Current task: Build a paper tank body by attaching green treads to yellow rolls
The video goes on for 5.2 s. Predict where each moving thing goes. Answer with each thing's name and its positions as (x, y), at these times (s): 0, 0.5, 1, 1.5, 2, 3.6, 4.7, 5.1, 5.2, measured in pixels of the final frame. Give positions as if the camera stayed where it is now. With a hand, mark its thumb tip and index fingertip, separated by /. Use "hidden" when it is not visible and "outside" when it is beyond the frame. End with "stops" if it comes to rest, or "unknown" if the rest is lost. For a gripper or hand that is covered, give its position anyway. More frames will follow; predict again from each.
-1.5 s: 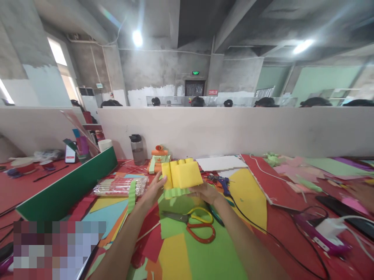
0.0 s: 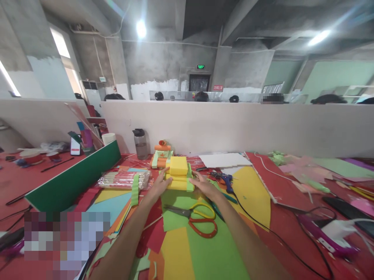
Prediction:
light green paper sheet: (178, 209) (178, 209) (178, 209) (178, 209) (178, 209) (178, 209) (172, 192) (170, 185) (166, 183)
green corrugated tread strip: (136, 189) (136, 189) (136, 189) (136, 189) (137, 186) (142, 184) stops
left hand: (173, 178)/(169, 168) (173, 180)/(170, 173) (170, 179)/(170, 174) (170, 177)/(172, 172) (140, 171)/(139, 165) (164, 176)/(161, 172) unknown
right hand: (190, 179)/(190, 171) (189, 180)/(189, 173) (192, 179)/(191, 174) (189, 186)/(191, 172) (193, 185)/(191, 174) (178, 190)/(172, 188) (169, 213)/(166, 203) (174, 208)/(165, 202) (174, 208)/(166, 203)

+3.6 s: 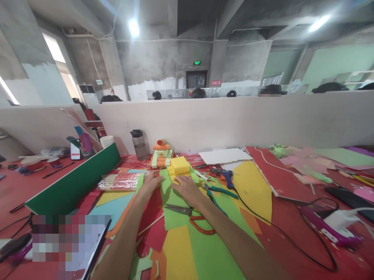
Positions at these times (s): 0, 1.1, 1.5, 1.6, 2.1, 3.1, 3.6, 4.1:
light green paper sheet: (175, 202) (168, 190) (165, 185) (161, 184) (155, 176) (177, 212) (170, 209) (163, 205)
right hand: (178, 188)/(172, 187) (169, 212)/(166, 203) (174, 206)/(166, 202) (174, 207)/(166, 202) (193, 168)/(179, 173) (192, 172)/(192, 170) unknown

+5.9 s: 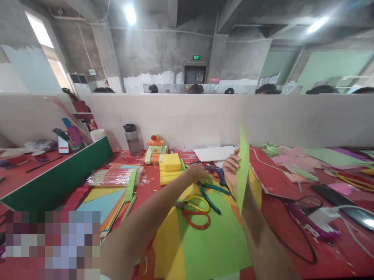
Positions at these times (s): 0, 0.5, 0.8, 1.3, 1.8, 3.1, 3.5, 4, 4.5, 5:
light green paper sheet: (243, 170) (205, 186) (173, 224) (154, 224) (152, 230) (159, 207) stops
white pen: hidden (148, 151) (137, 162) (148, 165) hidden (151, 161) (157, 171) (161, 172) (164, 173) (159, 169)
left hand: (203, 174)/(205, 174) (152, 150)/(145, 150) (141, 163)/(138, 159) (150, 166)/(150, 171) unknown
right hand: (236, 158)/(240, 151) (203, 161)/(204, 150) (176, 187)/(170, 182) (164, 188)/(161, 182) (165, 196)/(161, 189) unknown

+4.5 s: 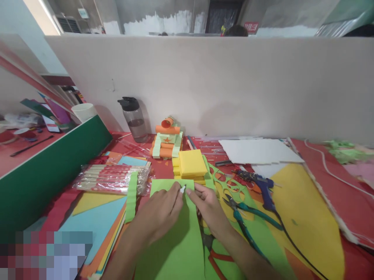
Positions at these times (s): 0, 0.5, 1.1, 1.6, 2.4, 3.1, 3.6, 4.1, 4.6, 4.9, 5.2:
light green paper sheet: (172, 235) (173, 235) (174, 234) (175, 230) (181, 230) stops
white pen: (182, 191) (174, 182) (180, 190) (171, 183) (187, 190) (192, 191) (191, 192) (192, 190) (193, 192) (194, 193) (209, 154)
left hand: (181, 195)/(181, 194) (174, 185)/(175, 189) (180, 188)/(176, 197) (175, 183)/(170, 193) (189, 190)/(185, 199) (191, 192)/(190, 198) (191, 193)/(190, 198) (190, 192)/(190, 197) (193, 193)/(192, 197) (195, 195)/(193, 201) (177, 177)/(178, 171)
right hand: (185, 192)/(195, 199) (185, 191)/(194, 201) (186, 190)/(193, 200) (188, 192)/(194, 201) (233, 179)/(225, 173) (205, 188)/(202, 186) (203, 191)/(200, 189) (207, 187)/(204, 184) (204, 189)/(202, 186) (202, 193)/(200, 190) (228, 155)/(224, 152)

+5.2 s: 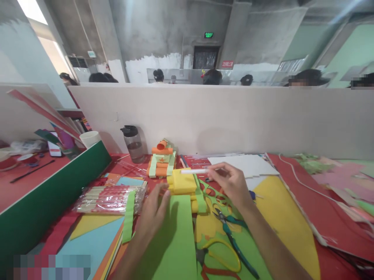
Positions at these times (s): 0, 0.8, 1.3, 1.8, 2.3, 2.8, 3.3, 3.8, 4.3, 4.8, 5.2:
yellow paper tank body with green tread: (185, 188) (176, 183) (167, 178) (180, 180) (184, 190) stops
light green paper sheet: (174, 241) (159, 241) (150, 241) (156, 232) (171, 247) (174, 245) stops
white pen: (195, 171) (209, 164) stops
white foam board: (248, 165) (248, 165) (248, 165) (248, 165) (248, 165) (248, 165) (248, 165) (243, 166) (247, 156) (249, 159) (246, 165)
right hand: (208, 171)/(207, 169) (187, 202)/(179, 175) (198, 181)/(184, 167) (204, 175)/(197, 162) (198, 196)/(193, 177) (200, 199)/(195, 179) (207, 220)/(191, 188) (239, 178)/(224, 165) (238, 157)/(231, 150) (237, 164)/(228, 162) (235, 177)/(227, 170)

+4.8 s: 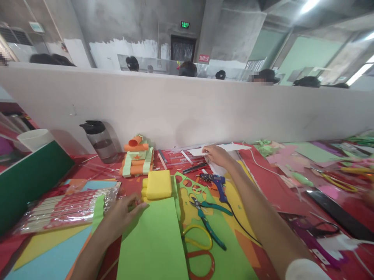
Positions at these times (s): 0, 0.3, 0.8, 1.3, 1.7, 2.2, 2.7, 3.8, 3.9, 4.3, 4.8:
light green paper sheet: (153, 240) (154, 240) (154, 240) (154, 237) (153, 237) (155, 242) (153, 249) (150, 246) (151, 249) (153, 265) (150, 271)
gray pen: (164, 159) (164, 159) (164, 159) (161, 156) (165, 147) hidden hidden (178, 166) (176, 171) hidden hidden
left hand: (146, 203)/(139, 210) (146, 201)/(137, 210) (148, 205)/(145, 210) (148, 204)/(145, 210) (147, 203)/(145, 208) (148, 209)/(148, 212) (147, 214)/(148, 219) (132, 197)/(133, 204) (132, 199)/(133, 206) (139, 210)/(136, 217) (134, 205)/(136, 207)
right hand: (210, 155)/(203, 153) (209, 166)/(202, 160) (191, 154)/(186, 153) (162, 161)/(161, 155) (169, 148)/(167, 147) unknown

